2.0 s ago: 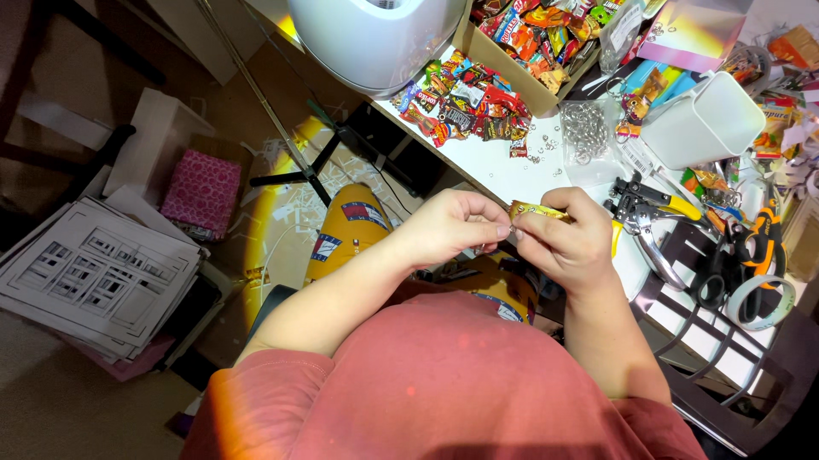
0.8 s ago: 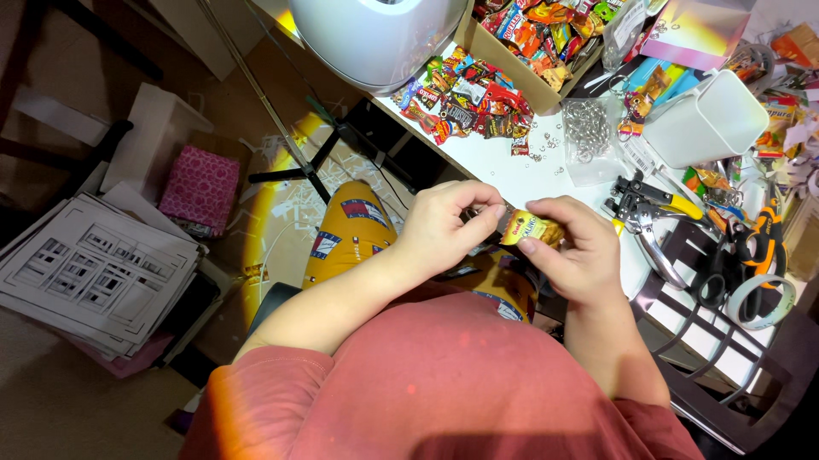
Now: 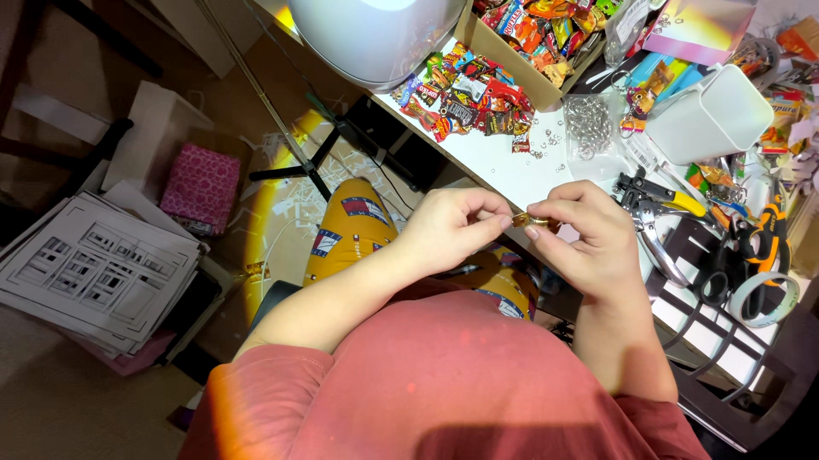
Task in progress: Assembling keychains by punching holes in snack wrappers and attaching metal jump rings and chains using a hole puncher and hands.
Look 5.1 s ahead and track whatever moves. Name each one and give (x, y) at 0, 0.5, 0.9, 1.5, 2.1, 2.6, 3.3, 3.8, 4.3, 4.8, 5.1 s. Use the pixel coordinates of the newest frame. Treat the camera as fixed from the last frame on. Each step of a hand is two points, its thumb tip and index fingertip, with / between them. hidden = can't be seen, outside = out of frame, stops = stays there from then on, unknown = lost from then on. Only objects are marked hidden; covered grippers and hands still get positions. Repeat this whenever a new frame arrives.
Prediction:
yellow mini snack wrapper: (535, 221) (520, 214) (527, 176) (516, 182) (507, 167) (501, 163) (506, 176) (491, 190) (493, 198) (494, 203) (495, 205)
small metal chain with jump ring: hidden hidden hidden (503, 217) (503, 204) hidden hidden (517, 207) (525, 215) (519, 228) (519, 220)
left hand: (502, 220)/(510, 217) (505, 213)/(511, 212) (505, 195)/(512, 193) (506, 194)/(509, 207) (497, 186)/(508, 190) (498, 188)/(505, 187) (509, 202)/(505, 203) (499, 200)/(496, 171) (502, 209)/(499, 184) (499, 217)/(507, 196) (502, 216)/(508, 194)
right hand: (528, 222)/(531, 209) (523, 213)/(522, 198) (515, 199)/(517, 195) (513, 210)/(514, 209) (507, 204)/(512, 201) (513, 199)/(516, 197) (518, 199)/(524, 195) (523, 203)/(519, 199) (528, 206)/(529, 201) (517, 218)/(516, 212) (520, 211)/(519, 204)

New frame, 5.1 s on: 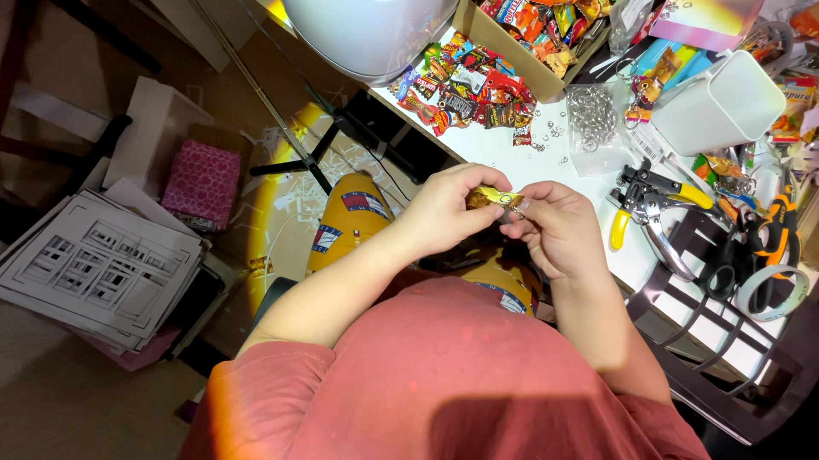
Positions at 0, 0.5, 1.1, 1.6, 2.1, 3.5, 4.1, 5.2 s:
right hand: (519, 204)/(519, 197) (514, 211)/(519, 201) (516, 213)/(517, 204) (510, 216)/(513, 212) (512, 218)/(523, 209) (522, 213)/(529, 209) (522, 210)/(535, 210) (517, 223)/(529, 216)

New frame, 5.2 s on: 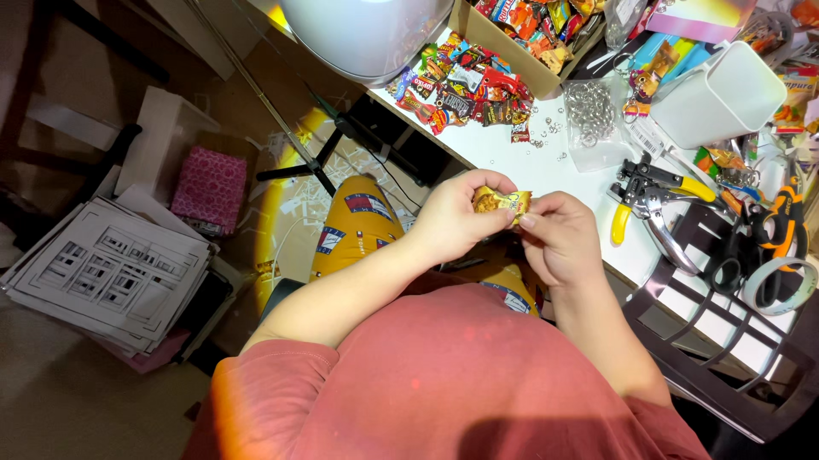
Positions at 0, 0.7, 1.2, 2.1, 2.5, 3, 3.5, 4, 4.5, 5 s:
yellow mini snack wrapper: (502, 202) (503, 201) (501, 209) (502, 220) (507, 223) (510, 221) (510, 222) (516, 224) stops
left hand: (506, 212)/(509, 189) (511, 208)/(510, 190) (509, 226)/(510, 189) (516, 240)/(511, 201) (515, 242)/(518, 203) (519, 241)/(520, 204) (519, 243)/(519, 204) (521, 238)/(524, 204) (514, 241)/(522, 212) (520, 242)/(528, 216)
right hand: (518, 220)/(529, 213) (517, 224)/(527, 213) (516, 228)/(527, 217) (521, 235)/(534, 228) (529, 233)/(542, 232) (531, 232)/(544, 232) (530, 232)/(542, 233) (533, 234)/(536, 231) (526, 236)/(534, 232) (522, 232)/(537, 222)

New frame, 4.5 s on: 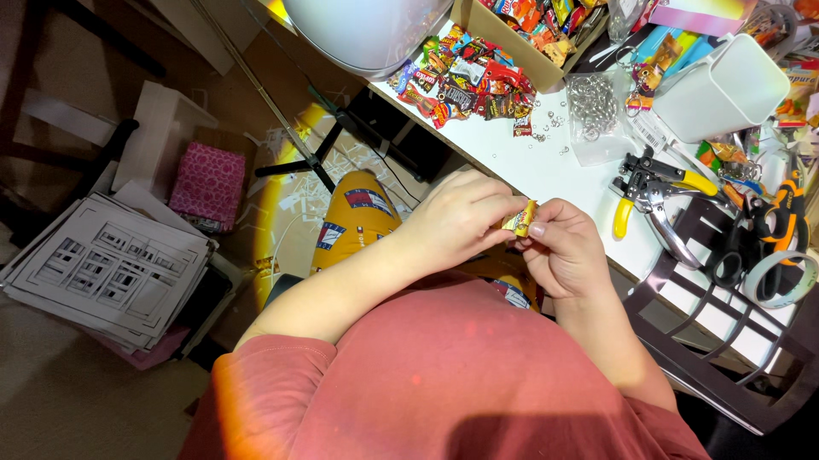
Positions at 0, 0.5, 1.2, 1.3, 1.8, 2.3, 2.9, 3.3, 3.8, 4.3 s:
yellow mini snack wrapper: (518, 220) (520, 223) (506, 220) (501, 227) (499, 233) (498, 229) (513, 253) stops
small metal chain with jump ring: hidden hidden hidden hidden (528, 242) (552, 234) (540, 247) (538, 249) (533, 245) (538, 240)
left hand: (516, 234)/(523, 205) (522, 235)/(530, 210) (521, 241)/(520, 205) (520, 244)/(522, 212) (521, 243)/(527, 237) (519, 239)/(527, 231) (510, 249)/(527, 242) (507, 249)/(524, 241) (512, 251)/(525, 244) (508, 246)/(522, 236)
right hand: (527, 230)/(535, 226) (523, 226)/(538, 216) (524, 235)/(534, 225) (516, 238)/(525, 231) (525, 245)/(529, 239) (549, 242)/(565, 225) (548, 252)/(572, 244) (547, 256)/(571, 250) (538, 252)/(560, 250) (548, 248)/(576, 248)

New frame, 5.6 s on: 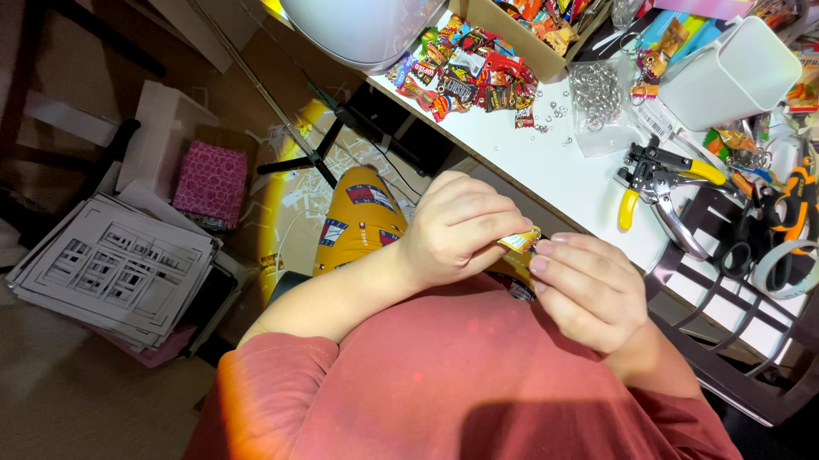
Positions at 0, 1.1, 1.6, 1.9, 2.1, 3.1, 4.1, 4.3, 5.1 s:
yellow mini snack wrapper: (518, 240) (513, 245) (516, 241) (515, 242) (512, 241) (491, 256) (487, 266) (486, 270) (493, 254)
yellow-handled pliers: (657, 167) (657, 167) (657, 167) (657, 160) (665, 141) (529, 260) (530, 271) (530, 272) (527, 266)
left hand: (517, 241)/(529, 225) (502, 234)/(518, 228) (513, 218)/(518, 222) (507, 219)/(516, 221) (508, 217)/(516, 220) (484, 227)/(502, 233) (487, 240)/(499, 252) (489, 242)/(500, 257) (490, 239)/(498, 245)
right hand: (533, 283)/(534, 293) (551, 238)/(552, 220) (602, 208)/(702, 148) (625, 208)/(673, 139) (636, 200)/(687, 131) (530, 327)/(550, 232) (531, 356)/(540, 245) (531, 355)/(541, 249) (528, 343)/(545, 246)

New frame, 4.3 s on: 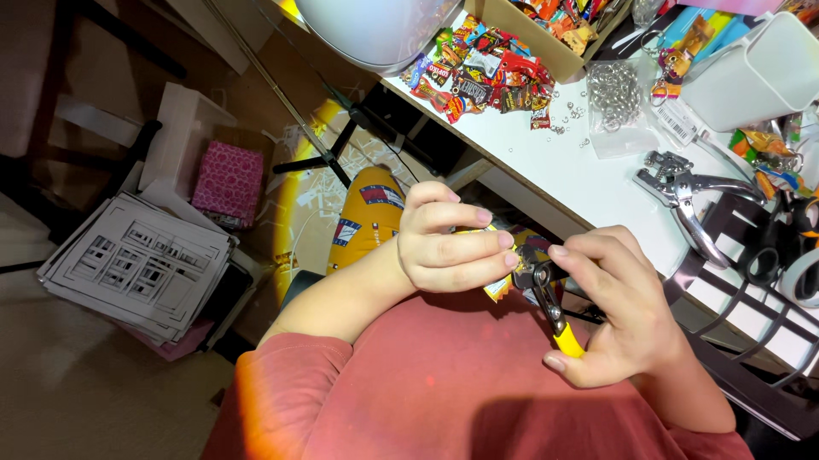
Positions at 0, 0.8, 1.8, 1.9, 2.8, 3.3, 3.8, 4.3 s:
yellow mini snack wrapper: (499, 273) (506, 258) (514, 238) (515, 239) (522, 249) (532, 241) (516, 236) (508, 232)
yellow-handled pliers: (544, 279) (543, 274) (598, 327) (601, 328) (526, 314) (530, 299) (533, 300) (514, 323)
left hand: (502, 246)/(513, 261) (503, 243)/(511, 249) (511, 230)/(519, 226) (517, 234)/(520, 229) (512, 242)/(525, 234) (514, 227)/(537, 227) (525, 231)/(531, 225) (518, 227)/(509, 220)
right hand: (544, 361)/(555, 253) (541, 348)/(560, 250) (611, 247)/(587, 250) (604, 243)/(587, 249) (538, 251)/(544, 239) (551, 239)/(552, 231) (545, 237)/(552, 222) (525, 382)/(515, 308)

